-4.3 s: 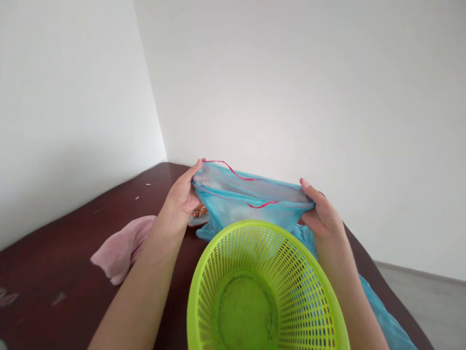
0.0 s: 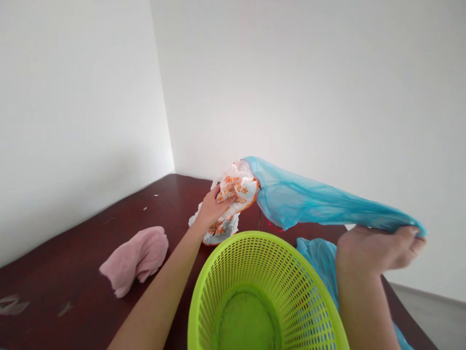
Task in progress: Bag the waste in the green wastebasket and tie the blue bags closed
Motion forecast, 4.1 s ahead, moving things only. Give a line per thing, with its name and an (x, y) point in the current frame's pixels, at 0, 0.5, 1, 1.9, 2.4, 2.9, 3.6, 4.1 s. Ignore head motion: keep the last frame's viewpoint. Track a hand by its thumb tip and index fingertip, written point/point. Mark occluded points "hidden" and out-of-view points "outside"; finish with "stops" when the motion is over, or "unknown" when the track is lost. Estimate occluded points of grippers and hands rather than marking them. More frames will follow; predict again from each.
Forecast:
blue plastic bag with red drawstring: (317, 202) (326, 216) (335, 228) (295, 220) (275, 234) (271, 239) (267, 222) (291, 221)
crumpled white bag with orange print: (237, 188) (245, 205) (245, 217) (268, 209) (268, 209) (268, 209) (268, 209) hidden
white and orange bag with handles: (218, 227) (218, 227) (218, 227) (208, 214) (220, 208) stops
left hand: (236, 196)/(230, 189) (246, 213)/(237, 199) (245, 224)/(242, 212) (223, 208)/(215, 204) (261, 214)/(261, 206) (264, 230)/(265, 222) (246, 195)/(240, 196) (252, 198)/(246, 191)
right hand: (410, 224)/(406, 225) (433, 233)/(444, 229) (429, 228)/(420, 213) (299, 202)/(299, 207) (284, 215)/(268, 216) (271, 225)/(260, 227) (282, 227)/(285, 234) (324, 199)/(324, 204)

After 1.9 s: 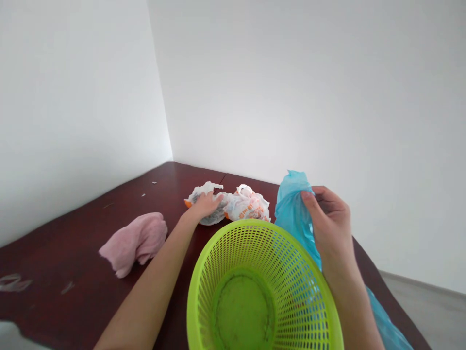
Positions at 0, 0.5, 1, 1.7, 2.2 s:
blue plastic bag with red drawstring: (295, 209) (275, 222) (270, 227) (266, 210) (291, 209)
white and orange bag with handles: (207, 202) (219, 195) stops
left hand: (222, 196)/(213, 193) (261, 202)/(261, 194) (263, 218)/(265, 210) (247, 183)/(239, 184) (252, 185)/(246, 178)
right hand: (301, 191)/(300, 196) (285, 203)/(269, 204) (272, 212)/(260, 214) (281, 215)/(284, 222) (327, 187)/(326, 193)

